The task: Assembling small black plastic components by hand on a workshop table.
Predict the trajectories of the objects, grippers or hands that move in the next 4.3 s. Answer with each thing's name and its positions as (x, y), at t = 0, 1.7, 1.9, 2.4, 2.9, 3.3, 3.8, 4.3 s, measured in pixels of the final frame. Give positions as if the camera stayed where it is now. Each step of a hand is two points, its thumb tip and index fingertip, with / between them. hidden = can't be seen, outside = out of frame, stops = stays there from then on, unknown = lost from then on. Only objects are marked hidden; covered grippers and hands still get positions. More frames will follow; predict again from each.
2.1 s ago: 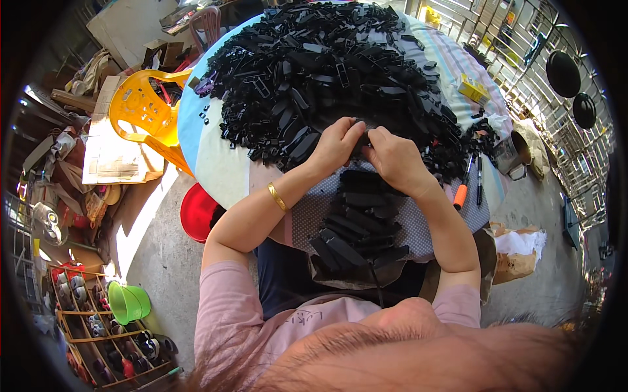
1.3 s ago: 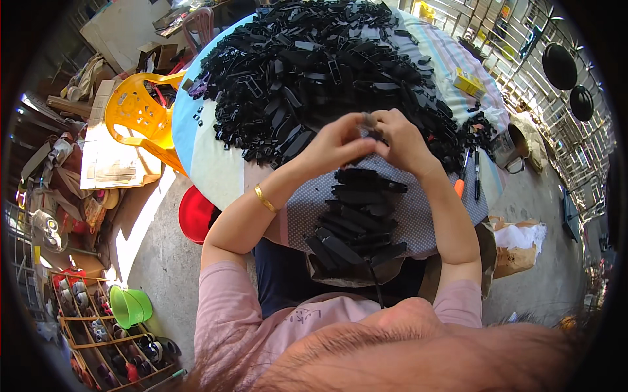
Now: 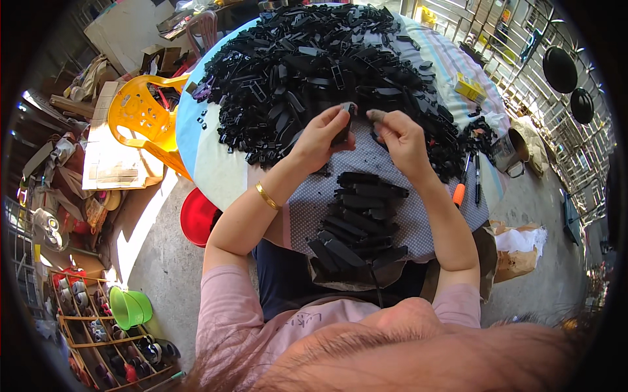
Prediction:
long black plastic shell: (343, 127) (358, 141) (359, 148) (352, 135) (358, 142) stops
left hand: (343, 112)/(353, 111) (362, 126)/(371, 130) (363, 127)/(375, 125) (348, 116)/(362, 118) (354, 124)/(367, 128) (351, 124)/(366, 129) stops
right hand: (377, 125)/(373, 118) (370, 141)/(378, 137) (369, 140)/(368, 132) (422, 148)/(422, 141) (421, 158)/(417, 147) (385, 136)/(377, 127) (373, 136)/(373, 126) (372, 134)/(379, 119)

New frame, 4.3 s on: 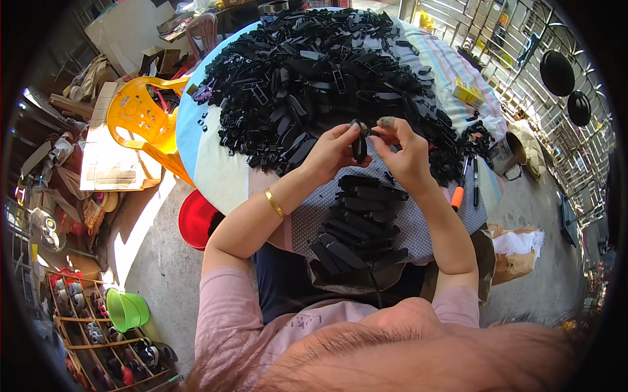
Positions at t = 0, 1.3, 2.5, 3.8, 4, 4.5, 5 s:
long black plastic shell: hidden hidden (363, 136) (360, 148) (354, 149) (348, 140) (357, 147)
left hand: (353, 124)/(364, 131) (361, 126)/(356, 119) (355, 128)/(368, 126) (360, 132)/(353, 130) (355, 130)/(350, 130) (341, 116)/(350, 129) (352, 126)/(366, 133)
right hand: (374, 138)/(380, 123) (374, 153)/(368, 135) (389, 144)/(384, 133) (365, 157)/(372, 152) (359, 166)/(366, 164) (404, 143)/(402, 135) (391, 140)/(398, 130)

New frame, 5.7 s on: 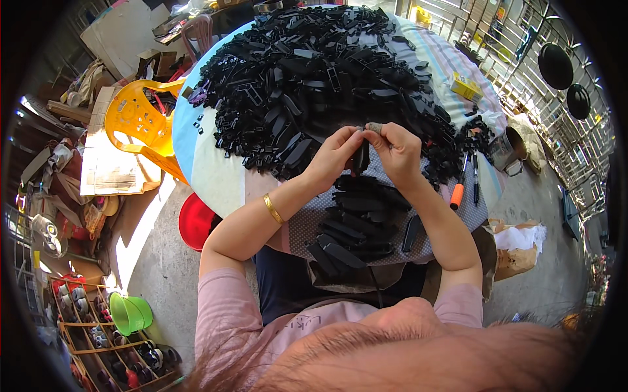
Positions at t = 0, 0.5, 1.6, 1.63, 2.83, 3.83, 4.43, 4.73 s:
long black plastic shell: (360, 154) (354, 148) (356, 157) (356, 158) (357, 187) stops
long black plastic shell: hidden hidden hidden hidden (363, 139) (356, 143) (352, 138) (346, 132)
left hand: (357, 132)/(364, 136) (350, 131)/(355, 134) (361, 132)/(366, 121) (360, 132)/(367, 124) (359, 137)/(366, 129) (358, 133)/(361, 132) (354, 129)/(349, 127) (340, 116)/(349, 123)
right hand: (367, 132)/(373, 132) (365, 142)/(369, 141) (364, 146)/(364, 135) (362, 146)/(361, 136) (369, 136)/(368, 131) (368, 144)/(371, 140) (356, 157)/(363, 152) (390, 142)/(388, 131)

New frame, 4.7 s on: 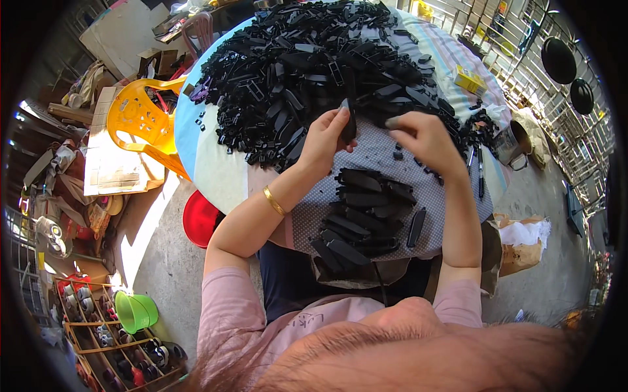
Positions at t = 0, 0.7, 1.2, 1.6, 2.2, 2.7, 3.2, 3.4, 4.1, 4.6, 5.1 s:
long black plastic shell: (348, 125) (366, 139) (360, 141) (359, 139) (361, 130) (361, 130) (361, 131) (361, 127) (359, 177) stops
long black plastic shell: hidden hidden hidden hidden hidden hidden hidden hidden hidden (385, 124) (357, 131)
left hand: (342, 109)/(351, 117) (361, 129)/(369, 129) (361, 130)/(366, 127) (355, 121)/(366, 138) (361, 130)/(356, 132) (360, 131)/(356, 133) (362, 133)/(361, 138) (360, 125)/(358, 127) (376, 160)/(383, 140) (362, 127)/(371, 134) (350, 122)/(354, 121)
right hand: (394, 135)/(391, 124) (377, 123)/(375, 120) (372, 129)/(375, 126) (375, 125)/(378, 122) (371, 134)/(378, 135) (370, 135)/(376, 134) (366, 144)/(372, 143) (364, 136)/(372, 137) (402, 103)/(396, 105) (391, 126)/(394, 122) (368, 130)/(369, 128)

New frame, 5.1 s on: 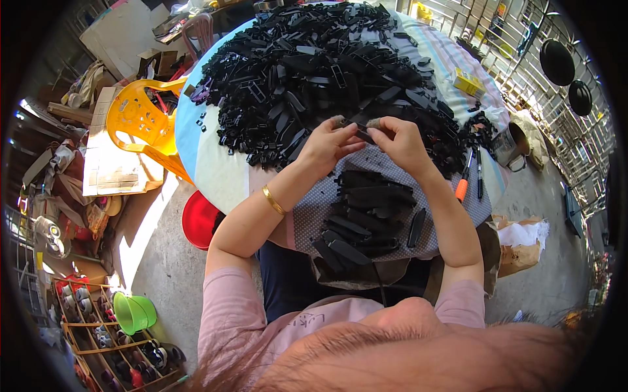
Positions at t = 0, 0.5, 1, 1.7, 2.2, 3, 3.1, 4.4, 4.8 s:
left hand: (352, 124)/(355, 123) (350, 119)/(363, 111) (366, 134)/(373, 122) (360, 126)/(364, 124) (359, 129)/(363, 127) (362, 131)/(358, 134) (362, 131)/(359, 134) (351, 116)/(359, 122) (356, 121)/(355, 122)
right hand: (370, 132)/(371, 130) (394, 139)/(395, 132) (380, 132)/(381, 125) (370, 133)/(376, 128) (369, 135)/(374, 132) (366, 144)/(372, 143) (365, 143)/(372, 142) (367, 136)/(368, 124) (365, 141)/(367, 136)

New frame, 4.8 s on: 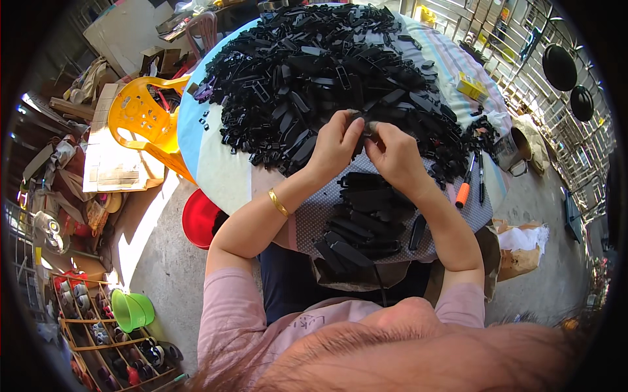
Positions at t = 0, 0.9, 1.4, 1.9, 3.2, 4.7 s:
long black plastic shell: (359, 137) (355, 134) (369, 184) stops
long black plastic shell: hidden hidden (419, 120) (379, 129) (360, 125) (371, 131)
left hand: (359, 123)/(358, 123) (356, 118)/(352, 116) (385, 179)/(384, 162) (370, 132)/(372, 120) (367, 142)/(360, 121) (368, 131)/(370, 129)
right hand: (368, 143)/(370, 137) (359, 158)/(369, 155) (416, 125)/(424, 117) (385, 130)/(385, 123) (381, 132)/(376, 121) (369, 144)/(378, 143)

